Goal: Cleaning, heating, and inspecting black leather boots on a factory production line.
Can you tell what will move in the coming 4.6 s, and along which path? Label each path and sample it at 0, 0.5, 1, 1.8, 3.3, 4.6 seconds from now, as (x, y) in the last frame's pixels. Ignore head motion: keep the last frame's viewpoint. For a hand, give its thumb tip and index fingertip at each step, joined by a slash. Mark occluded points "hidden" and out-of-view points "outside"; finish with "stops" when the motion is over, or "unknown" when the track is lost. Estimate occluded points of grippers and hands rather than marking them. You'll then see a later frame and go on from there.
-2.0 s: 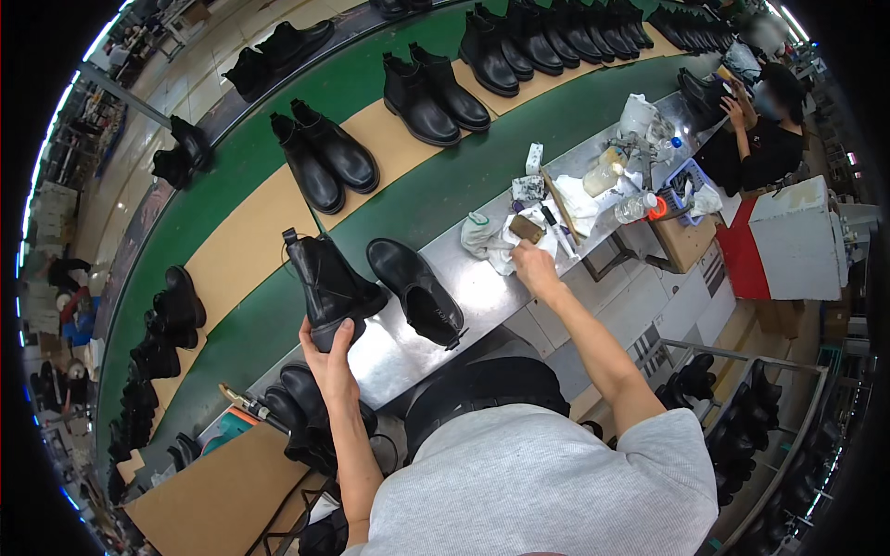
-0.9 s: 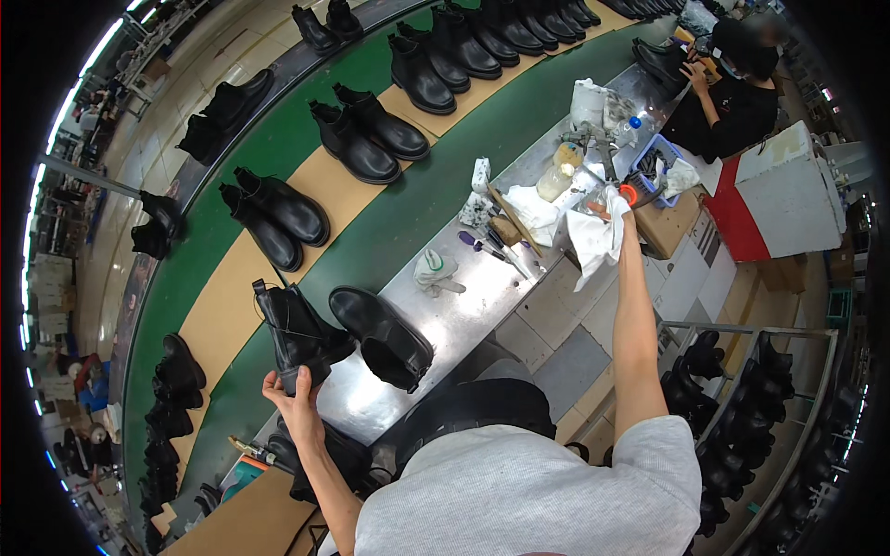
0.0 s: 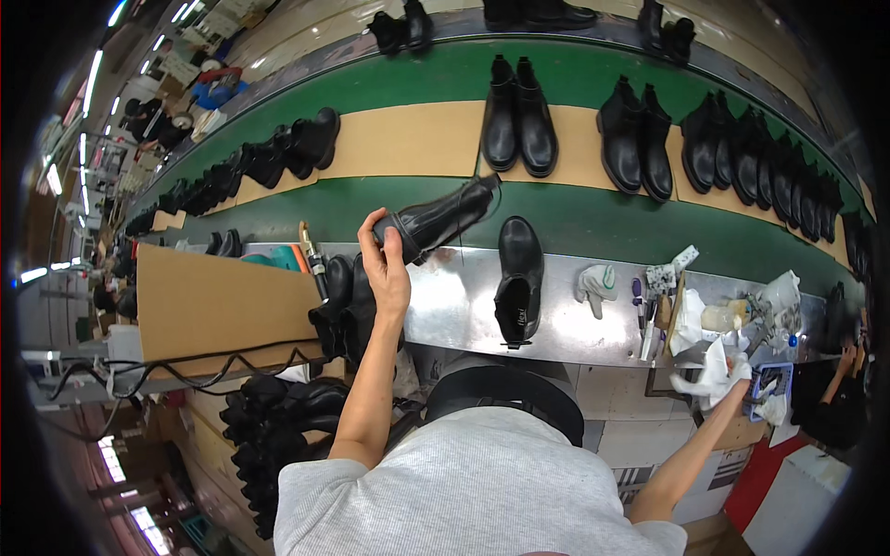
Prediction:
black leather ankle boot: (434, 222) (446, 329) (428, 322) (431, 322) stops
white cleaning cloth: (712, 377) (512, 378) (485, 367) (490, 371) (498, 372) (487, 372)
left hand: (394, 229)/(386, 214) (437, 297)/(452, 290) (435, 291)/(444, 285) (442, 292)/(449, 287) stops
right hand: (747, 358)/(740, 355) (471, 345)/(473, 331) (440, 326)/(456, 326) (453, 327)/(464, 327) (467, 316)/(473, 318) (452, 328)/(465, 329)

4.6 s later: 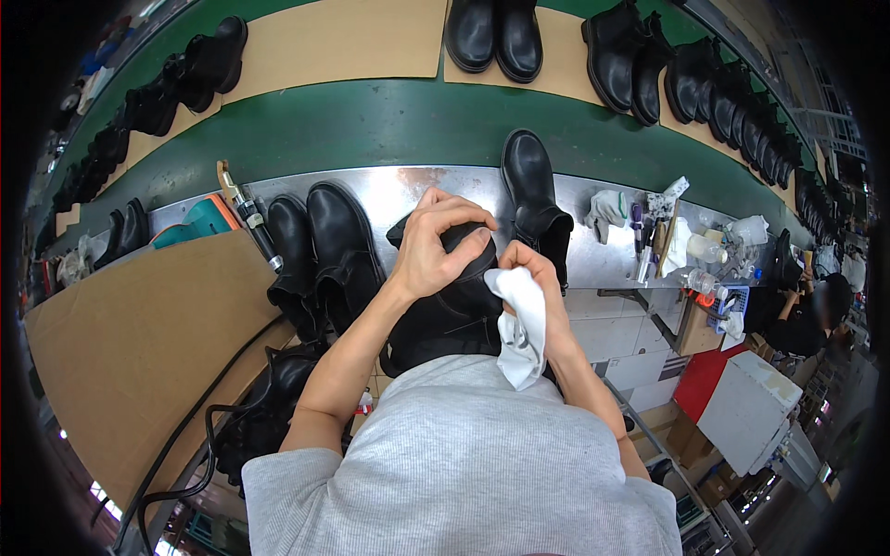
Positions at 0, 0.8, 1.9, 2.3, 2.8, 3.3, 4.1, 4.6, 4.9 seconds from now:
black leather ankle boot: (466, 271) (467, 276) (404, 358) (392, 466) (408, 433) (393, 432) (299, 474) (318, 482) (319, 483)
white cleaning cloth: (520, 322) (543, 313) (648, 293) stops
pair of black leather boots: (321, 254) (321, 254) (321, 254) (321, 254) (380, 235) (398, 217) stops
heat gun with brass nozzle: (250, 217) (250, 217) (250, 217) (250, 217) (250, 217) (264, 207) (362, 324) (369, 438) (371, 437)
left hand: (483, 238)/(486, 228) (469, 237)/(477, 225) (307, 423)/(288, 381) (338, 488)/(331, 464) (386, 455)/(375, 447) (414, 463)/(388, 458) (335, 504)/(306, 496) (355, 494)/(329, 501) (355, 494)/(331, 499)
right hand: (490, 283)/(507, 283) (536, 253)/(534, 260) (428, 261)/(415, 246) (304, 299)/(292, 250) (402, 209)/(399, 198) (275, 248)/(295, 220) (416, 357)/(399, 341) (444, 421)/(410, 416) (447, 419)/(412, 417)

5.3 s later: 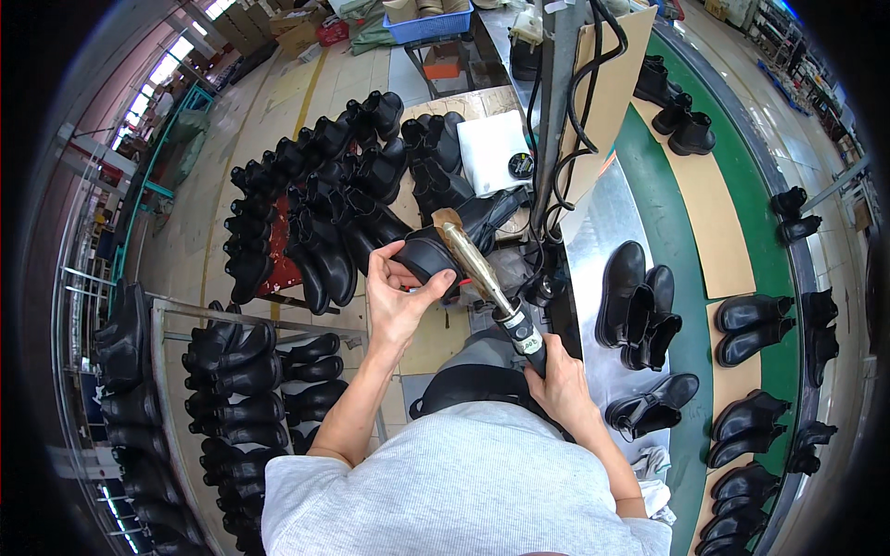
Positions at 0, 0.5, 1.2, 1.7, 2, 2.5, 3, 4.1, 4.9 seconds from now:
left hand: (451, 277)/(407, 246) (457, 278)/(406, 241) (458, 278)/(409, 242) (460, 276)/(413, 241) (461, 274)/(419, 243) (465, 276)/(421, 246) (463, 272)/(419, 245) (464, 270)/(416, 235) (470, 263)/(427, 236)

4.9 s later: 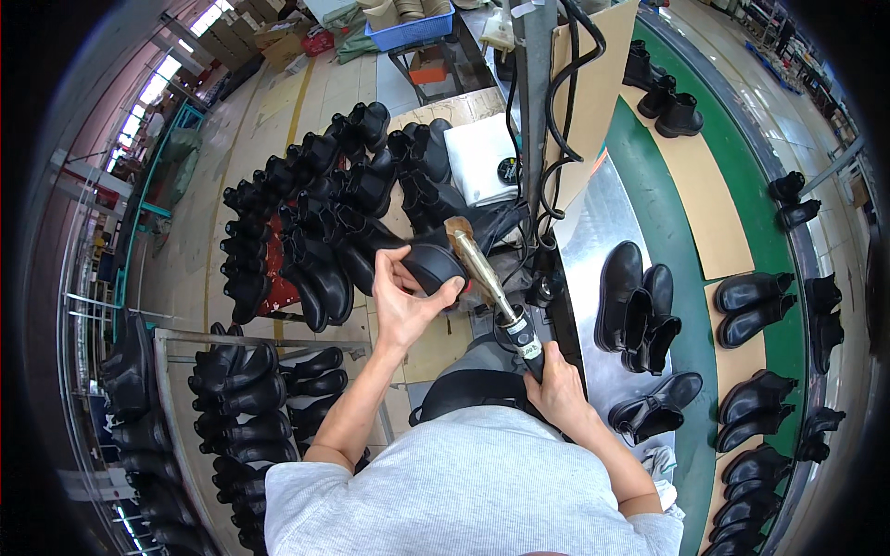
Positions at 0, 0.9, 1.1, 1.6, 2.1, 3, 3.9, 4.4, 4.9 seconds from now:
black leather ankle boot: (453, 250) (442, 230) (433, 254) (426, 277) (437, 269) (634, 348) (635, 506) (613, 495) (615, 503)
white cleaning cloth: (662, 493) (662, 493) (662, 493) (662, 493) (662, 493) (662, 493) outside outside outside
heat gun with brass nozzle: (502, 304) (660, 249) (624, 219) (592, 191) (606, 194) (590, 194) stops
left hand: (459, 282)/(415, 256) (423, 273)/(390, 248) (383, 276)/(375, 250) (365, 272)/(379, 254) (380, 259)/(396, 242) (596, 295)/(616, 272) (666, 489)/(664, 481) (641, 478)/(647, 470) (643, 486)/(649, 479)
right hand: (528, 375)/(543, 355) (619, 273)/(630, 274) (600, 235)/(609, 244) (570, 208)/(583, 217) (575, 208)/(594, 215) (642, 517)/(647, 528) outside outside outside

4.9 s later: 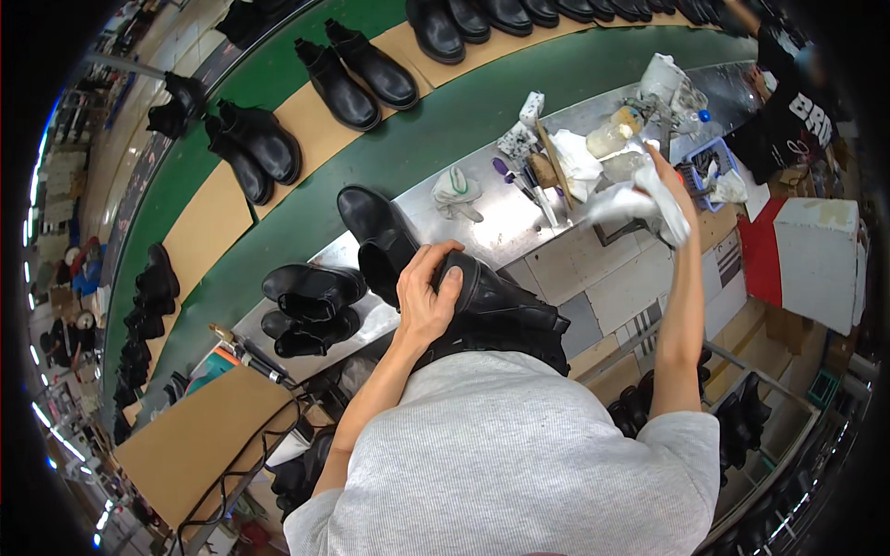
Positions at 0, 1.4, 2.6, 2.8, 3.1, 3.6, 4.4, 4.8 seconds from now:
black leather ankle boot: (494, 299) hidden (469, 299) stops
white cleaning cloth: (640, 204) (521, 330) (523, 329) (526, 316) (528, 333) (521, 328) stops
right hand: (637, 167)/(640, 146) (495, 308)/(506, 302) (493, 307)/(511, 301) (499, 296)/(516, 294) (496, 314)/(509, 302) stops

